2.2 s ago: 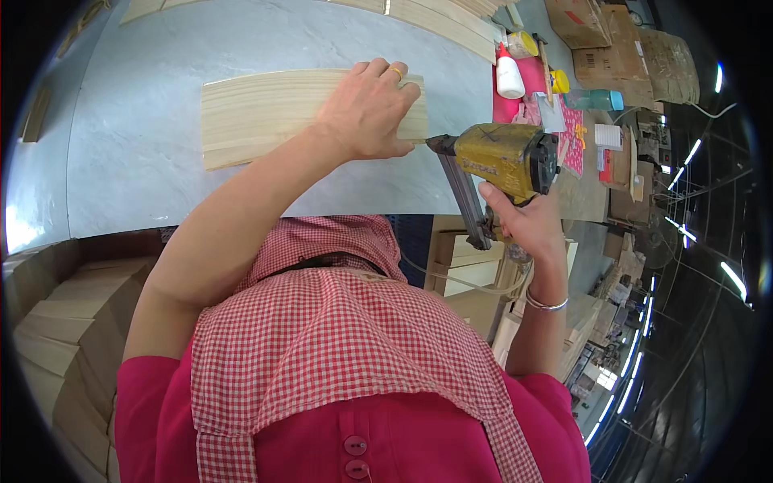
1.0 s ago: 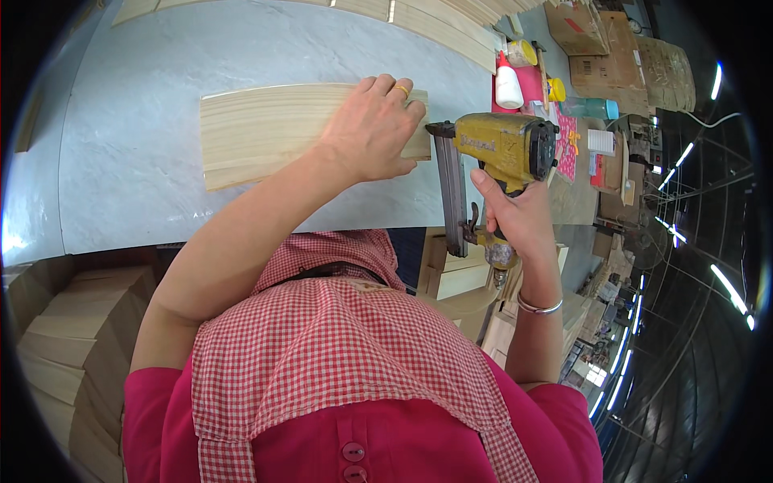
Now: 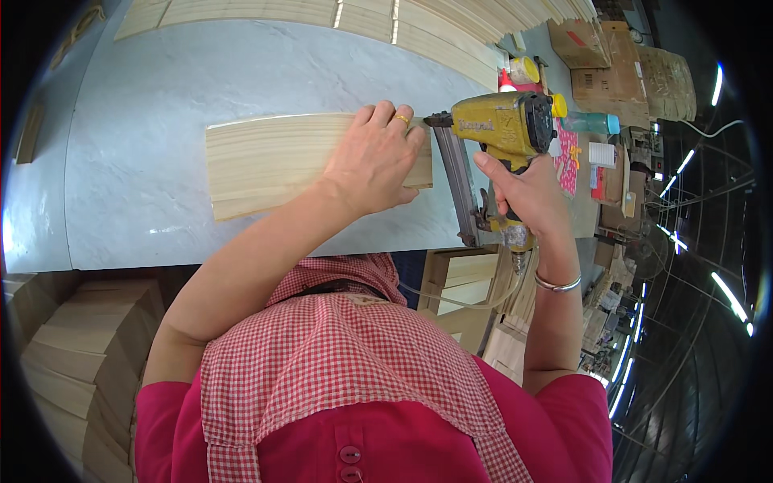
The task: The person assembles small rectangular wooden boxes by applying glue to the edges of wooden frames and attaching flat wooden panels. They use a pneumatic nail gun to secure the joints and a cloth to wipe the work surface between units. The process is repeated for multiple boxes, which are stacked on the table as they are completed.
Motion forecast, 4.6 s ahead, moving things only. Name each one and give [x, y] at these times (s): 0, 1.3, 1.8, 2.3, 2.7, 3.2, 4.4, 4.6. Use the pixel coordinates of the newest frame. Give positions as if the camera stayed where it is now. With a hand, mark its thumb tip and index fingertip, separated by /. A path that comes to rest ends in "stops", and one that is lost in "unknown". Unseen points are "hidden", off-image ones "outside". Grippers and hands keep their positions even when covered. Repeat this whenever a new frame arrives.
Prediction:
rectangular wooden box: [318, 161] [368, 141] [360, 146] [353, 143] [349, 142] [320, 132] [339, 149] [339, 150]
yellow pneumatic nail gun: [500, 140] [489, 196] [460, 213] [406, 218] [405, 220] [369, 179] [366, 94] [372, 96]
left hand: [408, 184]/[410, 134] [312, 178]/[313, 103] [290, 194]/[296, 124] [292, 191]/[302, 117] [295, 191]/[295, 95] [297, 192]/[290, 94] [303, 131]/[266, 123] [302, 133]/[265, 125]
right hand: [475, 155]/[491, 171] [464, 213]/[475, 220] [435, 238]/[452, 236] [384, 250]/[394, 221] [382, 249]/[393, 221] [360, 215]/[376, 186] [370, 130]/[388, 114] [371, 133]/[385, 120]

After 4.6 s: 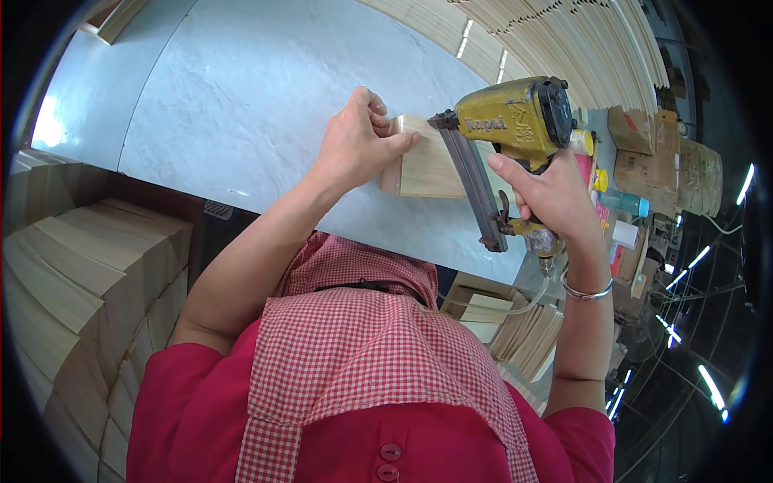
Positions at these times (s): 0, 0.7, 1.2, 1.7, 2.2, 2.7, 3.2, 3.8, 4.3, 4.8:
rectangular wooden box: [440, 163] [452, 160] [452, 160] [463, 156] [308, 104] [320, 102] hidden hidden hidden hidden
yellow pneumatic nail gun: [515, 133] [566, 157] [560, 154] [589, 192] [551, 246] stops
left hand: [414, 136]/[379, 116] [451, 193]/[468, 152] [455, 193]/[466, 154] [456, 187]/[466, 137] [259, 114]/[255, 107] [288, 208]/[302, 189] unknown
right hand: [491, 159]/[495, 152] [547, 174]/[553, 169] [541, 174]/[546, 168] [569, 198]/[572, 206] [542, 259]/[564, 253] [473, 198]/[490, 179] [449, 180]/[457, 169] [446, 181]/[453, 167] [454, 179]/[463, 165] [492, 143]/[511, 124]

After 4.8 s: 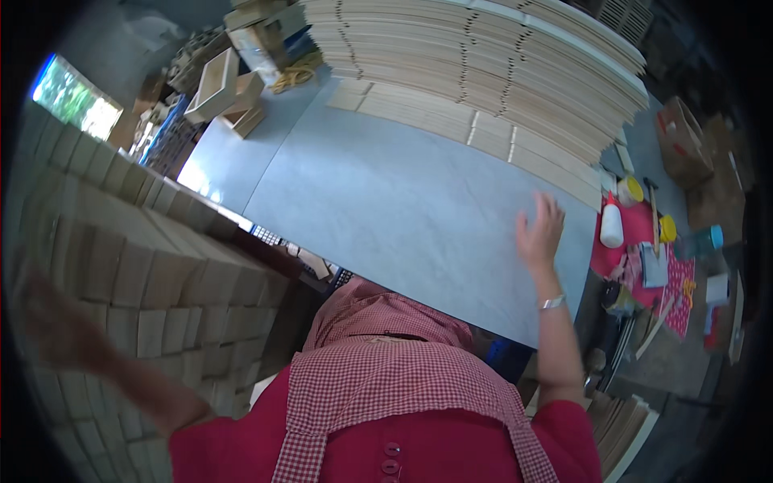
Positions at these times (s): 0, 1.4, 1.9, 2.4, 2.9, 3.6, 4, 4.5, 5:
yellow pneumatic nail gun: [614, 314] [614, 314] [614, 314] [614, 314] [614, 314] [630, 311] [535, 313] [492, 303] [479, 301]
foldable wooden box frame: [465, 124] [451, 193] [448, 208] [451, 207] [456, 212] [481, 191] [498, 193] stops
left hand: [49, 265]/[35, 246] [377, 167]/[395, 152] [400, 198]/[400, 167] [387, 228]/[403, 179] [380, 228]/[395, 179] [423, 222]/[424, 170] [442, 229]/[435, 169] [430, 235]/[432, 175] [431, 234]/[432, 180]
right hand: [524, 215]/[536, 192] [491, 239]/[490, 230] [448, 236]/[461, 229] [449, 238]/[461, 228] [427, 238]/[438, 214] [611, 327]/[626, 329] [503, 327]/[514, 327] [446, 320]/[466, 305] [447, 317]/[469, 299]

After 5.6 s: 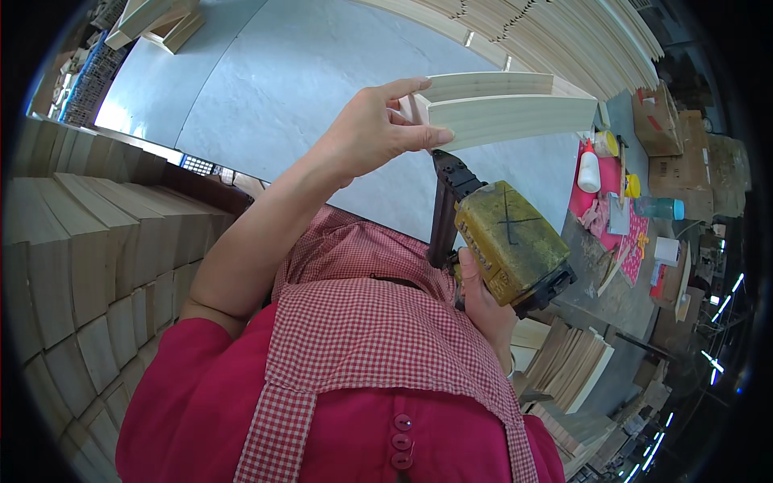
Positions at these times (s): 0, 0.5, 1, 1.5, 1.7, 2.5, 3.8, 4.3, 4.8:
yellow pneumatic nail gun: [505, 244] [505, 242] [584, 254] [592, 257] stops
foldable wooden box frame: [501, 106] [500, 107] [483, 130] [443, 140] stops
white glue bottle with red nozzle: [588, 170] [588, 170] [588, 170] [588, 170] [588, 170] [618, 178] [448, 116] [472, 122] [523, 154]
left hand: [450, 140]/[422, 90] [447, 143]/[420, 91] [413, 103]/[405, 127] [365, 82]/[352, 134] [331, 88]/[327, 111] [347, 130]/[345, 159] [329, 148]/[300, 167] [327, 146]/[303, 165] [319, 140]/[295, 160]
right hand: [456, 262]/[465, 245] [453, 262]/[472, 240] [552, 267]/[568, 262] [575, 277]/[594, 270] [599, 247]/[608, 246] [620, 178]/[624, 186] [438, 122]/[475, 100] [463, 127]/[500, 110] [516, 153]/[547, 147]

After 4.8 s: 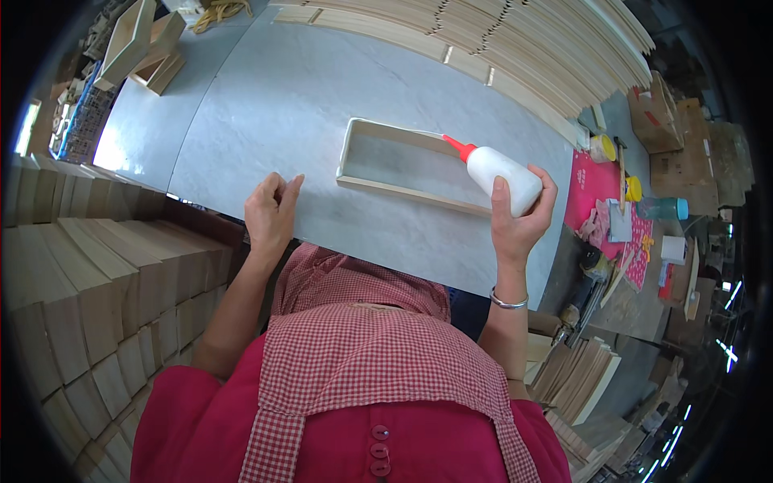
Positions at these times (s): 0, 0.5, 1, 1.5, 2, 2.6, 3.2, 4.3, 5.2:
white glue bottle with red nozzle: [502, 180] [546, 207] [554, 224] [532, 262] [409, 216] [488, 249] [540, 271] [585, 173] [585, 173]
flat wooden panel: hidden hidden hidden hidden hidden hidden hidden [557, 356] [523, 356]
left hand: [300, 178]/[278, 200] [299, 177]/[269, 206] [300, 172]/[273, 203] [298, 175]/[277, 201] [304, 177]/[281, 210] [294, 174]/[282, 198] [290, 173]/[279, 197] [304, 140]/[310, 136] [266, 150]/[263, 134]
right hand: [497, 179]/[530, 168] [541, 206]/[571, 202] [550, 224]/[579, 221] [532, 267]/[559, 258] [397, 225]/[439, 198] [482, 253]/[520, 241] [538, 270]/[565, 271] [503, 206]/[495, 210] [517, 329]/[519, 353]

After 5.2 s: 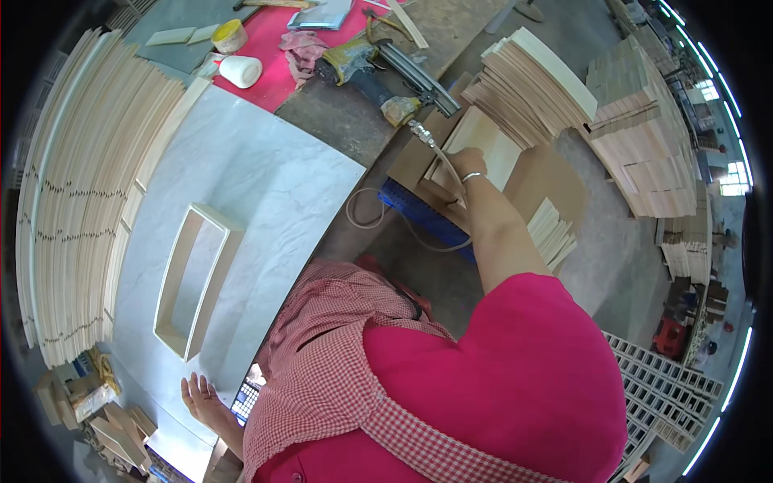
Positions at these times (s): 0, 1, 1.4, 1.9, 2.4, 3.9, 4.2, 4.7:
flat wooden panel: [481, 150] [192, 346] [168, 294] [178, 300] [184, 300] [186, 281] [183, 273] [184, 284]
left hand: [190, 384]/[183, 378] [184, 386]/[191, 364] [174, 375]/[174, 364] [195, 355]/[188, 353] [193, 358]/[192, 357] [200, 373]/[195, 375] [218, 299]/[189, 294] [231, 256]/[207, 255]
right hand: [440, 153]/[477, 152] [238, 305]/[192, 300] [215, 254]/[159, 237] [224, 250]/[177, 236] [229, 251]/[182, 236] [244, 229]/[252, 225] [205, 211]/[209, 202] [202, 214]/[202, 207]

